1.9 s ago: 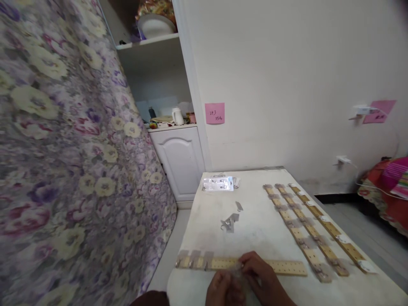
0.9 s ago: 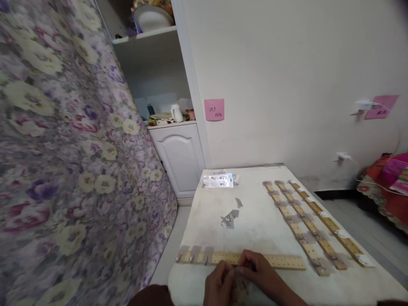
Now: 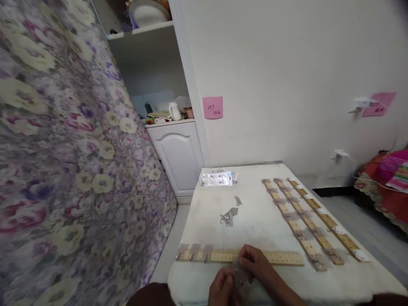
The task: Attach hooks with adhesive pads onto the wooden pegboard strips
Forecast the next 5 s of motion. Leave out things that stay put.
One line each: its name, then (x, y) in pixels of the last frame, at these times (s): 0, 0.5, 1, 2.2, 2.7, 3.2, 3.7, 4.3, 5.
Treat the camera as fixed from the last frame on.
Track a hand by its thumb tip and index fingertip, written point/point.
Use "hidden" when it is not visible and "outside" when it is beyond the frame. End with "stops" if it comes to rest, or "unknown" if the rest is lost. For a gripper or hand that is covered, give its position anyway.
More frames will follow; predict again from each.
metal hook with clear adhesive pad: (240, 274) (230, 268) (222, 258) stops
left hand: (233, 273)/(235, 280) (231, 272)/(230, 279) (222, 262)/(221, 270) (219, 265)/(220, 267) (218, 263)/(219, 266) (220, 262)/(221, 268) (217, 265)/(222, 271) (218, 264)/(221, 272) (220, 262)/(222, 274)
right hand: (238, 259)/(243, 262) (233, 257)/(234, 258) (226, 250)/(224, 250) (225, 249)/(224, 250) (224, 255)/(224, 251) (224, 256)/(225, 251) (222, 253)/(223, 250) (224, 255)/(226, 250) (229, 237)/(229, 236)

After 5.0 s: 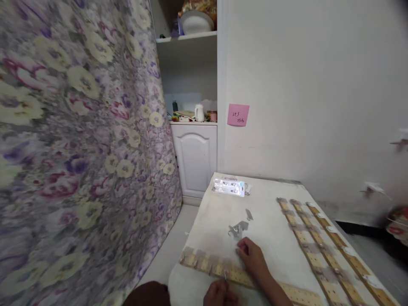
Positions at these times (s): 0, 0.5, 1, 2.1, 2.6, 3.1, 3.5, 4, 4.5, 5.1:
metal hook with clear adhesive pad: (234, 229) (239, 228) (247, 260) (255, 296) (246, 280) (244, 277) stops
right hand: (238, 250)/(238, 249) (243, 234)/(245, 236) (250, 274)/(254, 280) (258, 286)/(257, 289) (246, 267)/(244, 270) (245, 266)/(242, 268) (245, 266)/(241, 266) (247, 275)/(241, 264) (247, 275)/(241, 265) (246, 279)/(243, 268)

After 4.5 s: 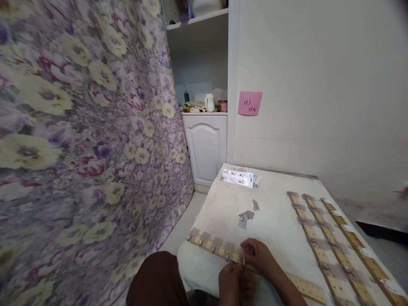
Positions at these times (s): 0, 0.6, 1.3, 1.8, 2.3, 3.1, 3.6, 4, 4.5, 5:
metal hook with clear adhesive pad: (249, 215) (249, 215) (249, 215) (249, 214) (261, 222) (275, 278) (276, 274) (274, 273) (273, 272) (276, 290)
right hand: (247, 258)/(242, 249) (245, 261)/(244, 251) (245, 253)/(244, 247) (255, 221)/(252, 218) (268, 225)/(268, 226) (281, 280)/(281, 277) (281, 267)/(278, 266) (277, 272)/(275, 262) (280, 266)/(271, 262) (279, 289)/(278, 287)

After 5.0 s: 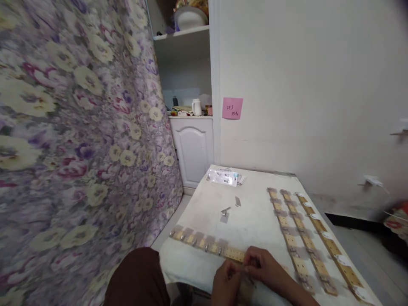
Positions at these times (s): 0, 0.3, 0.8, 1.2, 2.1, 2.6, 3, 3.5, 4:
metal hook with clear adhesive pad: (245, 273) (244, 264) (239, 260) (235, 255) (235, 253) stops
left hand: (243, 268)/(239, 276) (238, 267)/(240, 273) (238, 264)/(237, 271) (235, 257)/(236, 267) (233, 255)/(234, 263) stops
right hand: (248, 272)/(247, 270) (246, 254)/(250, 256) (244, 254)/(243, 254) (244, 251)/(240, 248) (243, 251)/(239, 246) (242, 253)/(239, 244) stops

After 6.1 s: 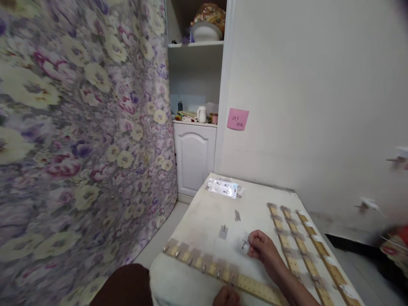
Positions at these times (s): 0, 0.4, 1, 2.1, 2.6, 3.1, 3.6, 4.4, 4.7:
metal hook with clear adhesive pad: (245, 244) (263, 283) (260, 296) (256, 287) (267, 302) (260, 297) (256, 285) (253, 281) (252, 281)
right hand: (249, 237)/(250, 241) (266, 279)/(260, 269) (257, 293)/(258, 298) (268, 295)/(263, 283) (272, 305)/(265, 299) (265, 292)/(262, 288) (257, 274)/(250, 271) (269, 258)/(264, 254) (303, 246)/(299, 242)

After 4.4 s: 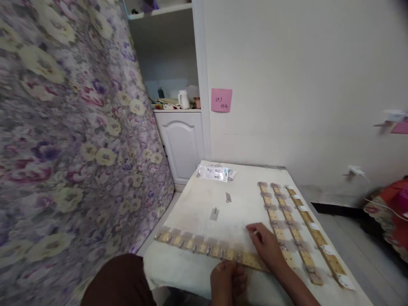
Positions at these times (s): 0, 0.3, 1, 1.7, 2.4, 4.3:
metal hook with clear adhesive pad: (214, 214) (214, 214) (214, 214) (214, 214) (214, 214) (243, 234)
left hand: (235, 260)/(236, 266) (235, 260)/(235, 265) (236, 260)/(236, 265) (234, 262)/(236, 266) (235, 261)/(238, 268) (250, 291)/(250, 285)
right hand: (253, 234)/(248, 231) (283, 220)/(281, 216) (243, 256)/(238, 246) (240, 254)/(239, 247) (239, 255)/(238, 246) (248, 238)/(250, 240)

